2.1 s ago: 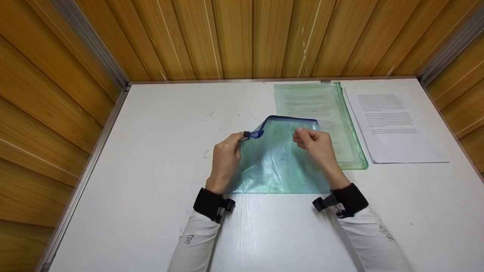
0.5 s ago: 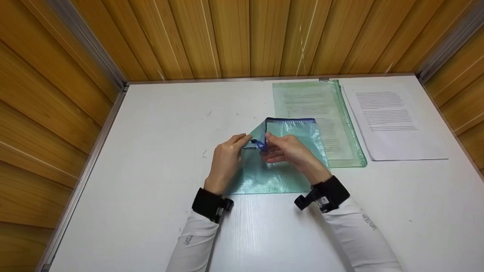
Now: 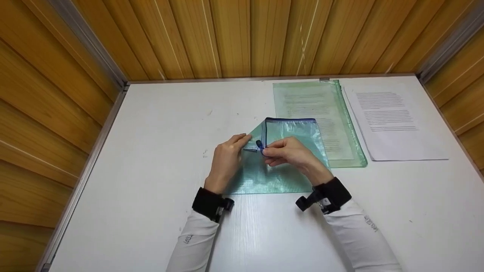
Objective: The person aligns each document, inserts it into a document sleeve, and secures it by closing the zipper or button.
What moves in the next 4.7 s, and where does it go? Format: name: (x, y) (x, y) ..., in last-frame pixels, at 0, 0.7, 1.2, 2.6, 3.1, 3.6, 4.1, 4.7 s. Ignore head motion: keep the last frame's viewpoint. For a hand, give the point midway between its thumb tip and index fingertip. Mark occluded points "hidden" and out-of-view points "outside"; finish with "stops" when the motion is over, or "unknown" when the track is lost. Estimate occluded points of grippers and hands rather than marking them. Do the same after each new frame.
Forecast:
blue-green document sleeve with dark blue zipper: (277, 157) (276, 158) (275, 158) (273, 160) (273, 160) (274, 160) (271, 161) (268, 162)
right hand: (267, 154) (270, 151) (271, 150) (267, 142) (262, 144) (269, 140) (279, 131) (290, 126)

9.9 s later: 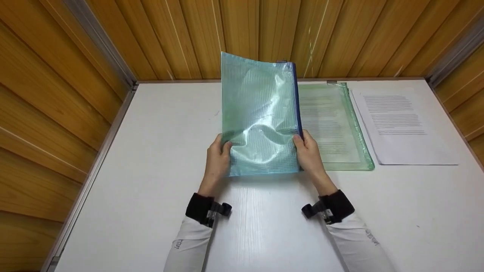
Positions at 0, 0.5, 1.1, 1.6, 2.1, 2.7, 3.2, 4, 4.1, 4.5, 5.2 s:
blue-green document sleeve with dark blue zipper: (261, 121) (251, 126) (243, 132) (239, 136) (238, 137) (238, 137) (235, 132) (233, 129) stops
left hand: (235, 140) (225, 143) (216, 146) (210, 148) (215, 148) (240, 167) (238, 166) (236, 162) stops
right hand: (298, 137) (289, 144) (283, 149) (281, 154) (277, 161) (274, 174) (269, 170) (267, 163) (268, 163) (268, 163) (297, 147)

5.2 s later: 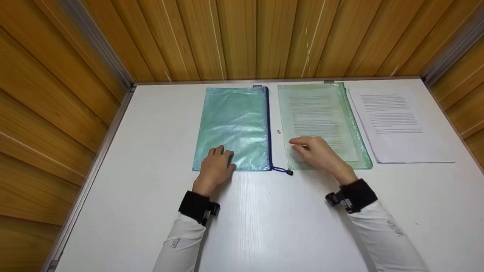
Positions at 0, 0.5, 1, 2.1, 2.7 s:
left hand: (237, 161) (238, 161) (237, 161) (269, 149) unknown
right hand: (296, 147) (363, 136) (384, 150) (391, 148) unknown

